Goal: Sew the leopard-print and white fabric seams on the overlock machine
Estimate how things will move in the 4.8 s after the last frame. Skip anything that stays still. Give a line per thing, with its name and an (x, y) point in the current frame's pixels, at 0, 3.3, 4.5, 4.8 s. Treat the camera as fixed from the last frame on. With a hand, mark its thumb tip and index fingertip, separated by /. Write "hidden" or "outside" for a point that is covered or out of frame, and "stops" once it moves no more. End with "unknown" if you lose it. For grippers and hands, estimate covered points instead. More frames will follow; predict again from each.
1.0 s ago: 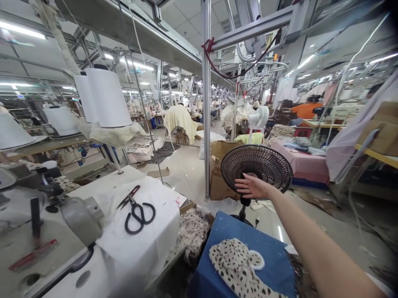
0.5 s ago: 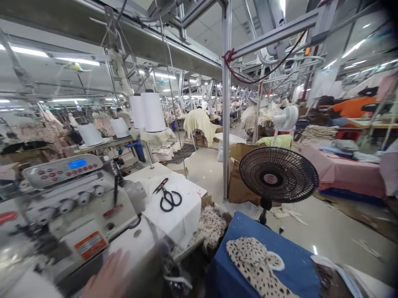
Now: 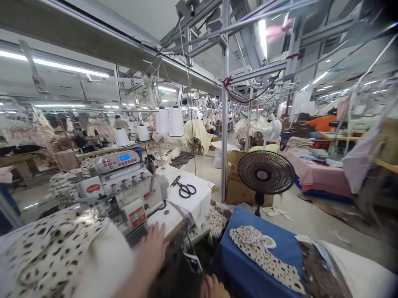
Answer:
leopard-print and white fabric piece: (65, 252) (101, 261) (63, 283) (70, 288)
left hand: (160, 241)/(163, 225) outside (67, 259)/(82, 239) (75, 238)/(88, 230)
right hand: (207, 294)/(199, 279) outside (90, 259)/(94, 252) (97, 256)/(102, 252)

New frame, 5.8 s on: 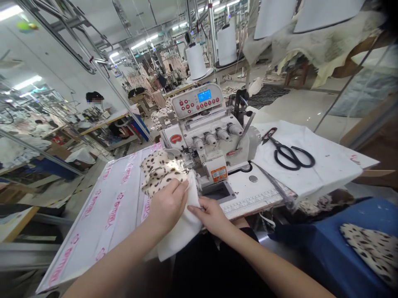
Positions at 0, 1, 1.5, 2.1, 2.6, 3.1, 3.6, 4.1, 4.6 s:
leopard-print and white fabric piece: (171, 195) (169, 196) (168, 194) (167, 196) (168, 196) (173, 199) (167, 209) (162, 204) (165, 201)
left hand: (186, 189)/(187, 182) (184, 183)/(187, 182) (187, 186)/(189, 186) (187, 190)/(193, 184) (175, 196)/(182, 181) (150, 211)/(154, 205) (194, 246)/(193, 257) (193, 192)/(186, 193) (190, 187)/(194, 188)
right hand: (189, 206)/(194, 214) (190, 203)/(197, 212) (191, 206)/(196, 215) (193, 202)/(197, 211) (190, 203)/(195, 209) (192, 217)/(189, 213) (195, 216)/(188, 223) (186, 231)/(194, 238) (186, 230)/(186, 236)

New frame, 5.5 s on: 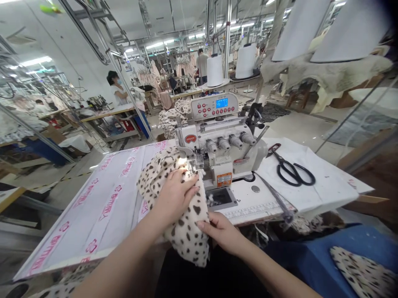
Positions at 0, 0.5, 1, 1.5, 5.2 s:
leopard-print and white fabric piece: (176, 200) (177, 206) (170, 223) (140, 263) (171, 191)
left hand: (195, 187)/(199, 176) (188, 296)/(190, 280) outside/(179, 290) outside unknown
right hand: (198, 225)/(195, 229) (205, 283)/(204, 291) outside outside (211, 231)/(211, 241)

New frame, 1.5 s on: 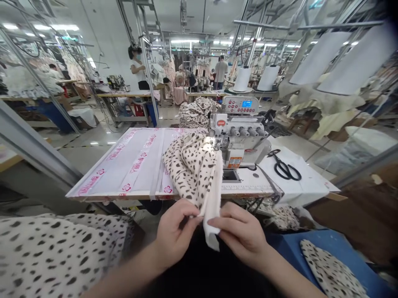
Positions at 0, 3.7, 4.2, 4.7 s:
leopard-print and white fabric piece: (195, 175) (200, 155) (193, 145) (189, 152)
right hand: (219, 228)/(208, 226) (227, 183)/(226, 188) (218, 164)/(219, 169) (219, 159)/(220, 164)

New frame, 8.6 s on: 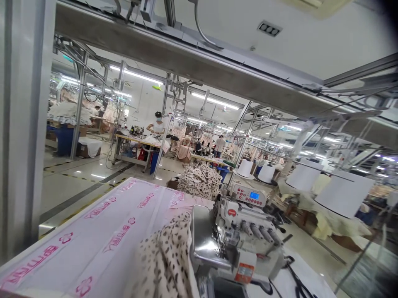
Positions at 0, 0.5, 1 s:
leopard-print and white fabric piece: hidden (167, 274) (160, 281)

